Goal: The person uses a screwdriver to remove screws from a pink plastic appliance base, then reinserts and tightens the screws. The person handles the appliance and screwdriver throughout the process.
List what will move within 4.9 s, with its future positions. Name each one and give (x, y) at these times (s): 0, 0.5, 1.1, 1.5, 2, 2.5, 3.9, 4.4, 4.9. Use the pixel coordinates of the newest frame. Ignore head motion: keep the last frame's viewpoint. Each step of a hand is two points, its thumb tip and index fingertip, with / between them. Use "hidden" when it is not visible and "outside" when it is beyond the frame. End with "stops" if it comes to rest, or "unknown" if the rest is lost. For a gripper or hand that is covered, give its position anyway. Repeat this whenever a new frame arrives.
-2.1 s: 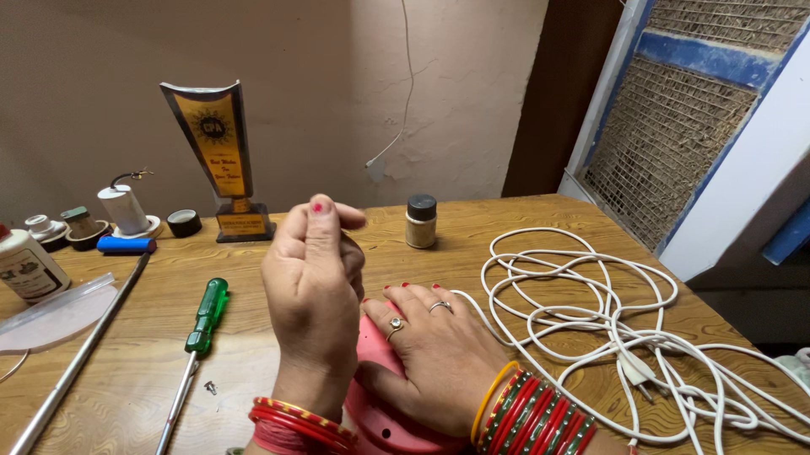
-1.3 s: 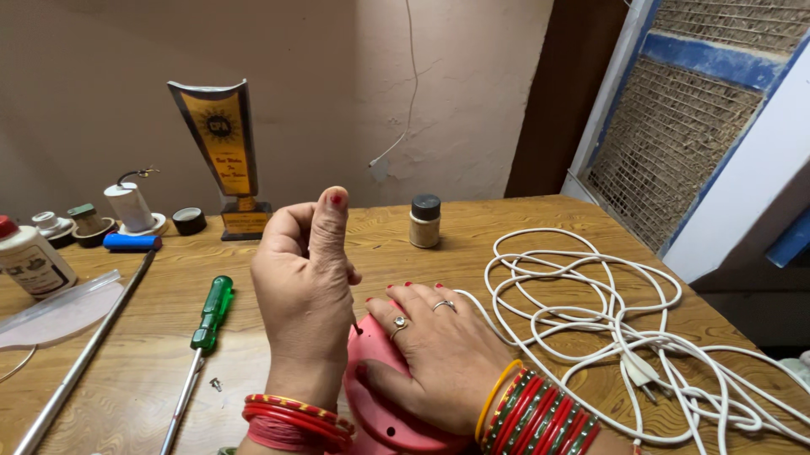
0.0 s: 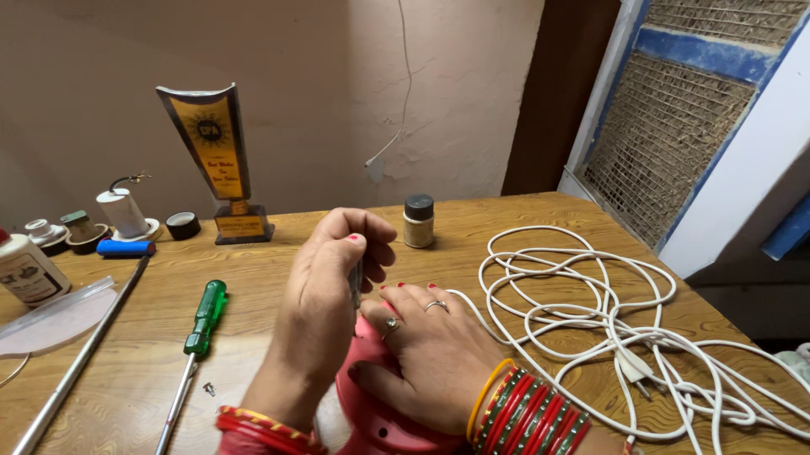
small clear-handled tester screwdriver: (356, 283) (356, 292) (365, 279) (372, 270) (348, 268) (360, 261) (336, 273) (349, 267) (332, 275)
left hand: (352, 235)/(391, 233) (369, 240)/(383, 233) (398, 244)/(382, 227) (377, 259)/(372, 232) (382, 238)/(346, 225) (363, 243)/(357, 212) (364, 244)/(323, 234) (353, 242)/(348, 209) (368, 245)/(330, 211)
right hand: (357, 373)/(369, 311) (365, 378)/(382, 333) (349, 372)/(365, 320) (356, 373)/(372, 314) (361, 376)/(376, 320) (356, 369)/(376, 306) (363, 372)/(373, 310) (356, 371)/(375, 314) (358, 374)/(369, 309)

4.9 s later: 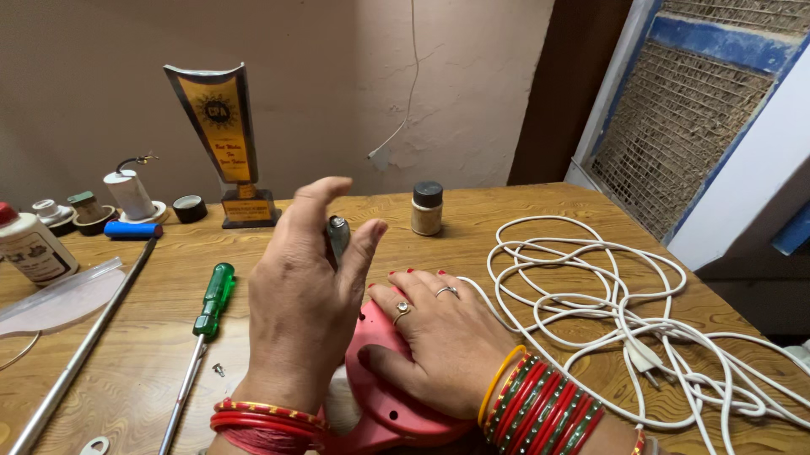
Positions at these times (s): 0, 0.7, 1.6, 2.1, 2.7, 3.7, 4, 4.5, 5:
small clear-handled tester screwdriver: (343, 255) (368, 254) (368, 253) (343, 253) (372, 254) (369, 258) (344, 259) (368, 253) (340, 266)
left hand: (380, 225)/(342, 190) (393, 231)/(378, 217) (380, 232)/(373, 203) (373, 223)/(351, 205) (398, 231)/(381, 219) (406, 239)/(393, 230) (385, 223)/(351, 216) (382, 231)/(371, 185) (385, 231)/(349, 250)
right hand: (367, 356)/(378, 292) (364, 359)/(382, 304) (365, 355)/(381, 297) (365, 358)/(374, 290) (359, 355)/(378, 299) (369, 360)/(382, 310) (365, 357)/(376, 293) (371, 353)/(390, 309) (367, 357)/(376, 290)

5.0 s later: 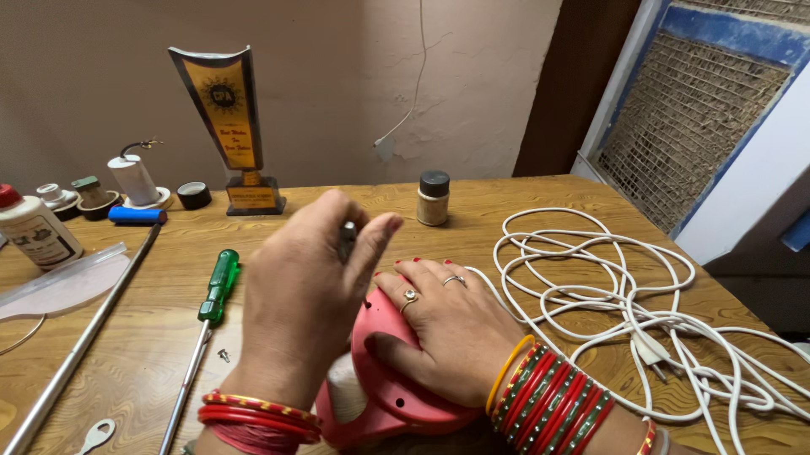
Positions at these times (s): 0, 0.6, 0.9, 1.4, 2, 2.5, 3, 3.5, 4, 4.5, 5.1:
small clear-handled tester screwdriver: (351, 250) (378, 247) (357, 242) (359, 244) (349, 240) (348, 246) (373, 233) (355, 240) (375, 234) (355, 242) (384, 235)
left hand: (397, 216)/(360, 235) (405, 228)/(390, 218) (399, 208)/(369, 237) (391, 208)/(388, 211) (382, 213)/(355, 244) (385, 211)/(336, 166) (380, 214)/(370, 170) (386, 216)/(342, 201) (378, 214)/(372, 174) (389, 215)/(346, 217) (384, 220)/(390, 186)
right hand: (376, 343)/(384, 278) (376, 339)/(390, 288) (378, 344)/(384, 274) (373, 344)/(391, 297) (376, 341)/(387, 281) (374, 340)/(387, 277) (376, 341)/(382, 276) (374, 340)/(385, 278) (379, 336)/(392, 293) (373, 340)/(384, 277) (378, 341)/(389, 296)

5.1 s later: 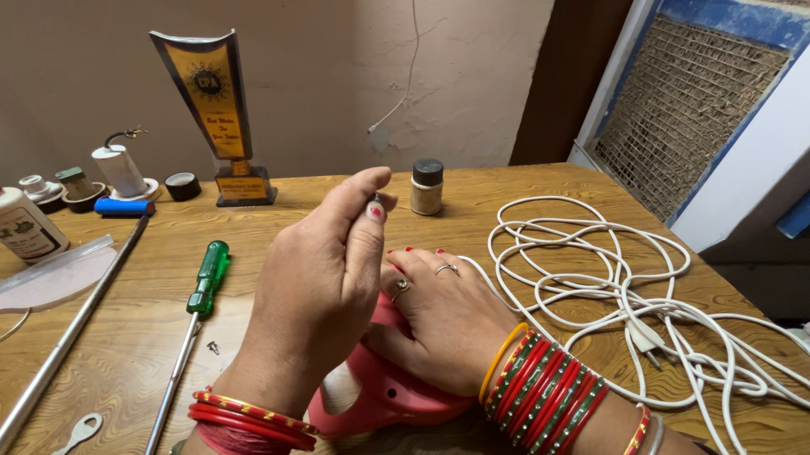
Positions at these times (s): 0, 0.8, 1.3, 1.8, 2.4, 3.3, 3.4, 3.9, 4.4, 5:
small clear-handled tester screwdriver: (372, 225) (356, 229) (346, 232) (351, 230) (357, 227) (353, 225) (361, 227) (347, 225) (361, 219) (343, 230)
left hand: (372, 208)/(379, 174) (357, 196)/(346, 152) (369, 204)/(338, 194) (378, 209)/(376, 172) (392, 210)/(351, 206) (373, 198)/(361, 180) (393, 204)/(366, 198) (381, 202)/(352, 170) (365, 191)/(361, 160) (379, 199)/(337, 181)
right hand: (369, 334)/(381, 288) (367, 334)/(377, 269) (369, 334)/(378, 270) (367, 332)/(378, 285) (364, 335)/(373, 264) (366, 335)/(380, 277) (361, 334)/(371, 265) (363, 333)/(372, 263) (367, 333)/(380, 271) (366, 334)/(377, 268)

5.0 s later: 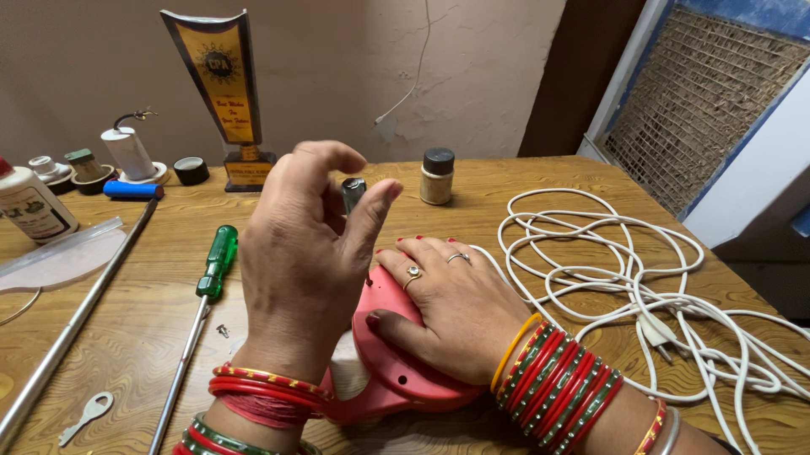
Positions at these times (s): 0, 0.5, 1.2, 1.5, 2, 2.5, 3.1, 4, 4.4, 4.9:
small clear-handled tester screwdriver: (358, 215) (391, 209) (369, 212) (381, 205) (376, 208) (369, 209) (383, 207) (391, 204) (355, 213) (368, 210)
left hand: (396, 184)/(354, 165) (389, 190)/(394, 155) (406, 192)/(366, 154) (386, 188)/(381, 149) (405, 193)/(363, 188) (403, 185)/(388, 181) (409, 191)/(382, 183) (407, 191)/(397, 166) (390, 189)/(343, 156) (370, 190)/(370, 158)
right hand: (377, 321)/(388, 257) (379, 317)/(391, 275) (375, 319)/(387, 255) (379, 318)/(384, 258) (377, 320)/(388, 251) (373, 317)/(385, 253) (378, 320)/(387, 256) (376, 322)/(382, 262) (379, 319)/(388, 256) (381, 321)/(388, 266)

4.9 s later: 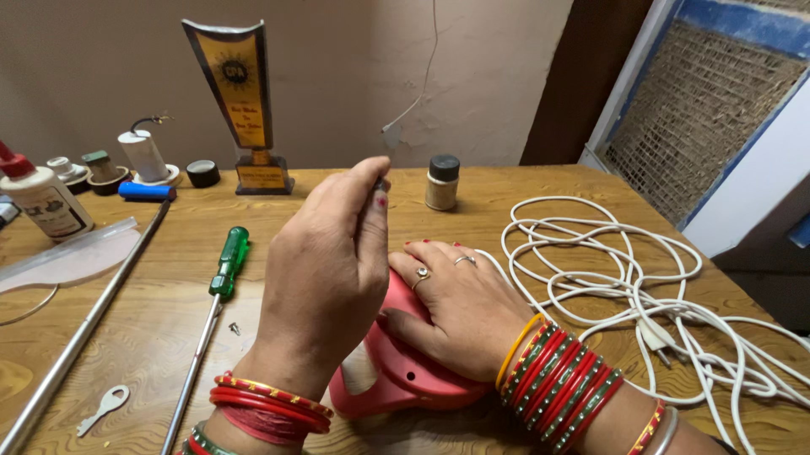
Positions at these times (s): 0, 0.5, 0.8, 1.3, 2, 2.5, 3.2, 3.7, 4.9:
small clear-handled tester screwdriver: (381, 210) (357, 220) (351, 210) (433, 222) (510, 199) (497, 201) (494, 201) (489, 202) (487, 204)
left hand: (383, 191)/(383, 161) (380, 202)/(353, 180) (366, 196)/(334, 165) (375, 229)/(360, 180) (377, 254)/(368, 234) (409, 262)/(400, 228) (425, 279)/(418, 248) stops
right hand: (389, 318)/(395, 265) (384, 317)/(387, 244) (405, 265)/(398, 198) (426, 230)/(410, 193) (508, 197)/(514, 171) (492, 195)/(502, 167) (492, 193)/(499, 140) (499, 175)/(483, 145) (481, 173)/(486, 156)

